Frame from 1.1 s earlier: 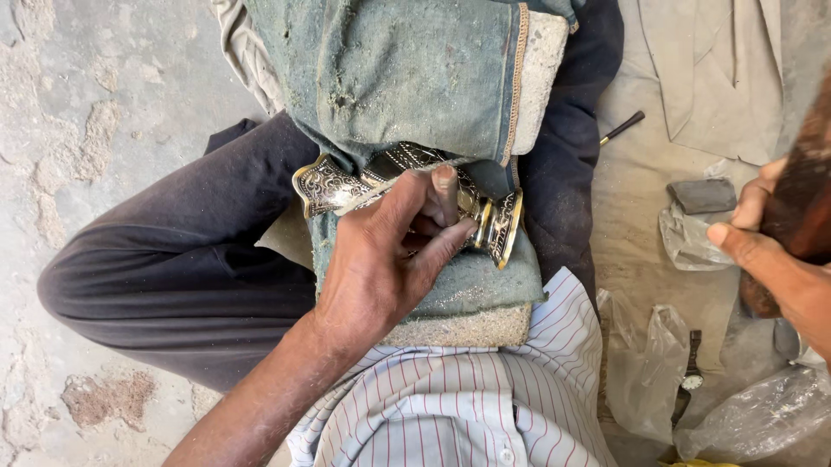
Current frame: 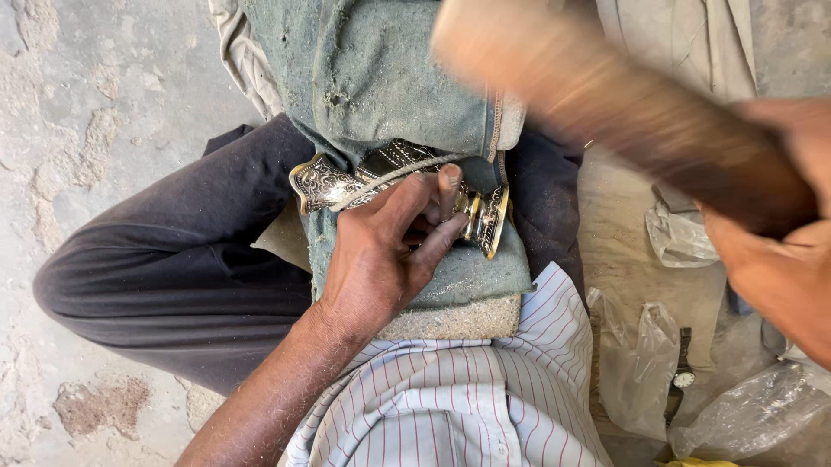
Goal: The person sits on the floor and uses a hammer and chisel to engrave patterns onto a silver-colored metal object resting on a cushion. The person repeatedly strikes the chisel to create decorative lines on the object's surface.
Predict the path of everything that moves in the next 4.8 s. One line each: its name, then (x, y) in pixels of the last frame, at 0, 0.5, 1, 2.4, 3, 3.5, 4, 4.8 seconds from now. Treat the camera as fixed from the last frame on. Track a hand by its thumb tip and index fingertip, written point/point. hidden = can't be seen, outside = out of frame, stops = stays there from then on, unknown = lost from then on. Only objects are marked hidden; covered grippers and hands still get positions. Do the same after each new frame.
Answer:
wooden mallet stick: (630, 110) (696, 91) (624, 186) (643, 323) (597, 331) (613, 295) (542, 300) (542, 300)
metal chisel: (448, 192) (420, 201) (480, 201) (530, 249) (535, 261) (473, 160) (288, 185) (294, 240)
engraved metal vase: (393, 184) (393, 184) (393, 184) (393, 184) (393, 184) (393, 184) (395, 202) (416, 210)
left hand: (462, 226)/(442, 202) (456, 219)/(416, 210) (481, 228)/(482, 193) (501, 256)/(528, 235) (511, 239)/(501, 240) (463, 206)/(469, 158) (297, 187)/(292, 174) (325, 215)/(297, 223)
right hand: (707, 236)/(691, 191) (663, 200)/(695, 136) (669, 252)/(675, 219) (585, 350)/(606, 341) (571, 352)/(591, 343) (588, 315)/(597, 296) (558, 296)/(593, 254) (570, 217)/(614, 199)

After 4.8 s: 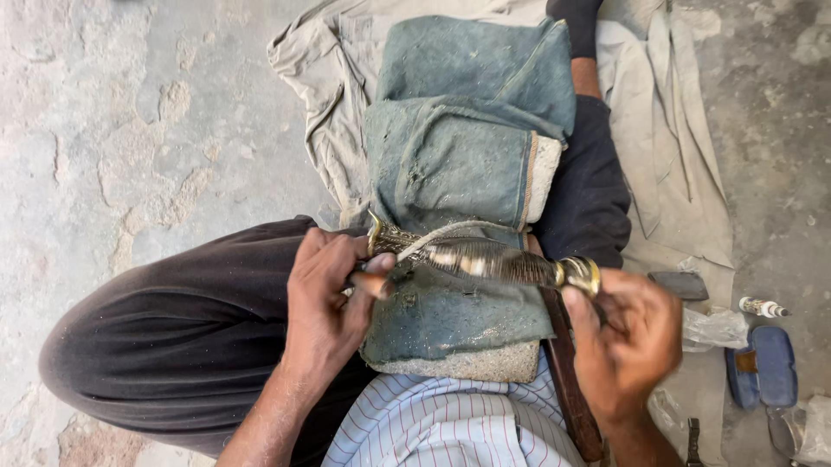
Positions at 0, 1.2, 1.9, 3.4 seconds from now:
wooden mallet stick: (564, 353) (564, 353) (557, 345) (606, 305)
metal chisel: (367, 282) (423, 263) (349, 232) (432, 240)
thin gray cord: (448, 228) (475, 247) (441, 244) (466, 238)
left hand: (394, 265)/(371, 269) (436, 274)/(437, 263) (367, 216)/(363, 223) (448, 264)/(449, 251)
right hand: (580, 286)/(613, 274) (525, 311)/(529, 294) (558, 347)/(569, 323) (622, 341)/(619, 300)

